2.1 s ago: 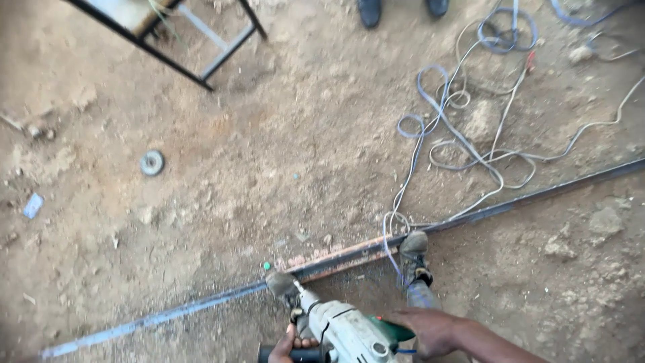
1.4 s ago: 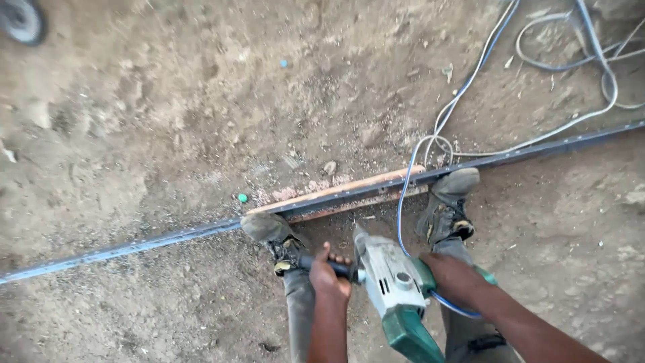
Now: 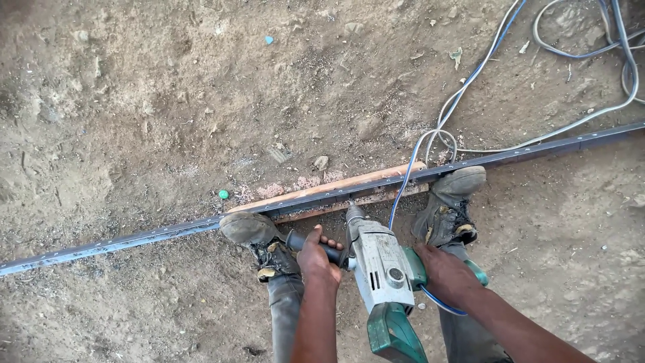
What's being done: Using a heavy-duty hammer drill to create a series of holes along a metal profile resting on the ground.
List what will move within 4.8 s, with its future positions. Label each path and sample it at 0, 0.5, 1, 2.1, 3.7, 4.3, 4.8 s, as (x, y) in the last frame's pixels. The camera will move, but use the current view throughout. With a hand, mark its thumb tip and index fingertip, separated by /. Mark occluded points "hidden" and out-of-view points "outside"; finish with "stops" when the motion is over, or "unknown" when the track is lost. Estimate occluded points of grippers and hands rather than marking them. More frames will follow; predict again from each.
grey and green hammer drill: (383, 272) (382, 269) (381, 262) (376, 256) (366, 258) (361, 254) (359, 262)
blue and white power cable: (467, 85) (467, 85) (467, 85) (467, 85) hidden hidden (523, 84)
left hand: (321, 228)/(320, 234) (316, 232)/(318, 236) (313, 243)/(319, 249) (305, 236)/(318, 243) (304, 236)/(303, 243) (300, 233)/(293, 249) (302, 229)/(301, 239)
right hand: (422, 278)/(414, 251) (431, 265)/(416, 239) (430, 241)/(421, 225) (422, 250)/(422, 236) unknown

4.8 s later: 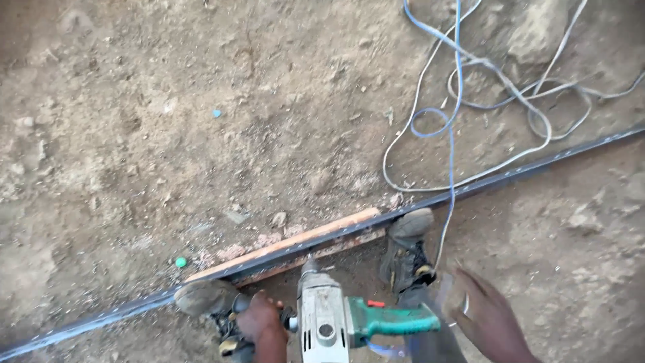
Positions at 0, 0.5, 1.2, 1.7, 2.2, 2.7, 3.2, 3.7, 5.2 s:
grey and green hammer drill: (324, 321) (321, 327) (335, 322) (338, 319) (333, 318) (327, 316) (332, 317) (330, 317) (297, 339)
left hand: (263, 293)/(263, 304) (262, 297)/(263, 299) (269, 309)/(270, 321) (280, 315)/(276, 319) (264, 314)/(275, 317) (274, 314)/(279, 317) (288, 323)/(287, 316) (274, 310)/(276, 314) (236, 317)/(232, 312)
right hand: (452, 319)/(454, 275) (392, 340)/(357, 296) (388, 321)/(378, 303) (379, 304)/(372, 290) (384, 309)/(374, 299) (381, 309)/(375, 301) (377, 300)/(375, 295) (386, 330)/(374, 313) (352, 331)/(344, 314)

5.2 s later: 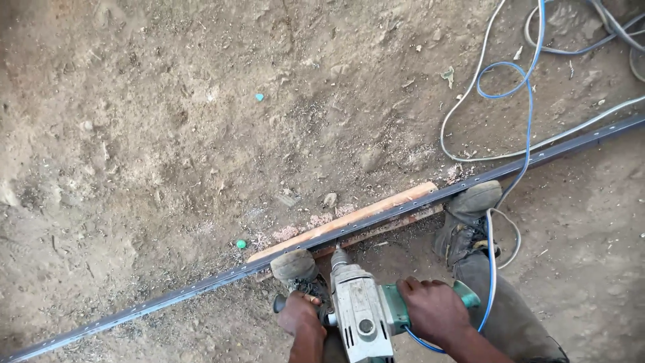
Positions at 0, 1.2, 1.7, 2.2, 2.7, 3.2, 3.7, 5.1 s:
grey and green hammer drill: (361, 315) hidden hidden (348, 287) (375, 334) outside outside (333, 336)

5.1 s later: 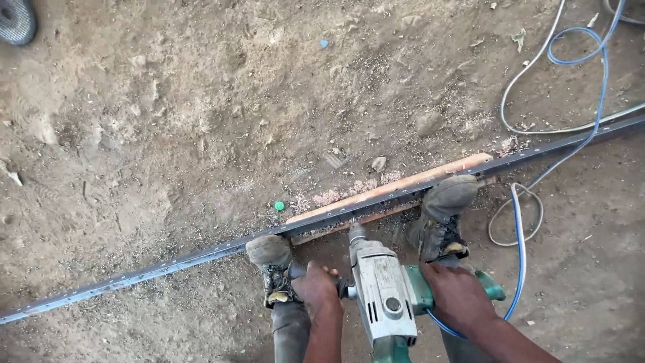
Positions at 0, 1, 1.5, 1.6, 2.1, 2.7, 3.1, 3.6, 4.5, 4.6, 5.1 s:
grey and green hammer drill: (385, 297) (382, 291) (379, 288) (385, 290) (389, 288) (386, 283) (377, 315) (354, 308) (350, 311) (348, 309) (347, 304)
left hand: (315, 263)/(315, 262) (318, 283)/(322, 275) (321, 287)/(325, 285) (318, 279)/(330, 273) (338, 284)/(335, 286) (326, 271)/(328, 268) (306, 294)/(308, 295) (283, 278)/(281, 281) (285, 287)/(289, 287) (283, 286)/(287, 284) (281, 283)/(282, 278)
right hand: (444, 296)/(424, 269) (440, 281)/(426, 266) (435, 272)/(421, 258) (441, 271)/(428, 260) (439, 265)/(431, 256) (444, 264)/(429, 251) (435, 306)/(425, 292) (409, 304)/(397, 286) (408, 297)/(394, 282) (404, 297)/(392, 279) (402, 289)/(391, 275)

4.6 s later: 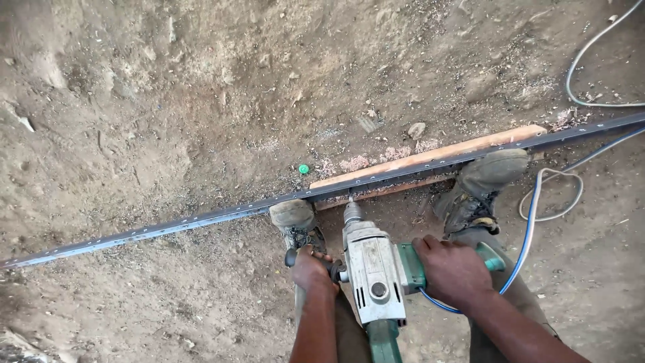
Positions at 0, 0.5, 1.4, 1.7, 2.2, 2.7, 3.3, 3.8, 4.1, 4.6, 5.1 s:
grey and green hammer drill: (375, 278) (374, 274) (376, 271) (374, 269) (353, 244) (367, 260) (363, 295) (346, 286) (348, 286) (348, 282) (344, 288)
left hand: (309, 251)/(312, 249) (306, 248)/(307, 243) (313, 244)/(311, 248) (313, 248)/(312, 245) (311, 240)/(313, 242) (301, 234)/(282, 223) (295, 261)/(296, 260) (280, 248)/(286, 253) (280, 254)/(287, 259) (281, 251)/(290, 252) (286, 255)/(283, 254)
right hand: (434, 272)/(423, 253) (434, 263)/(422, 249) (432, 265)/(423, 247) (435, 259)/(425, 246) (401, 223)/(400, 220) (426, 252)/(413, 235) (419, 302)/(403, 271) (400, 286)/(392, 271) (399, 285)/(390, 268) (398, 270)/(395, 260) (404, 269)/(392, 256)

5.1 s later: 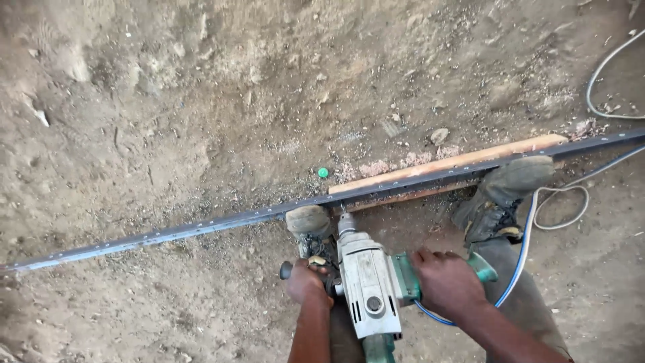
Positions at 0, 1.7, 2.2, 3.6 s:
grey and green hammer drill: (369, 289) (360, 273) (380, 267) (437, 341)
left hand: (308, 255)/(305, 254) (297, 253)/(294, 253) (321, 256)/(320, 253) (338, 332)/(337, 340)
right hand: (430, 270)/(418, 257) (422, 268)/(413, 258) (418, 259)/(417, 256) (504, 338)/(479, 313)

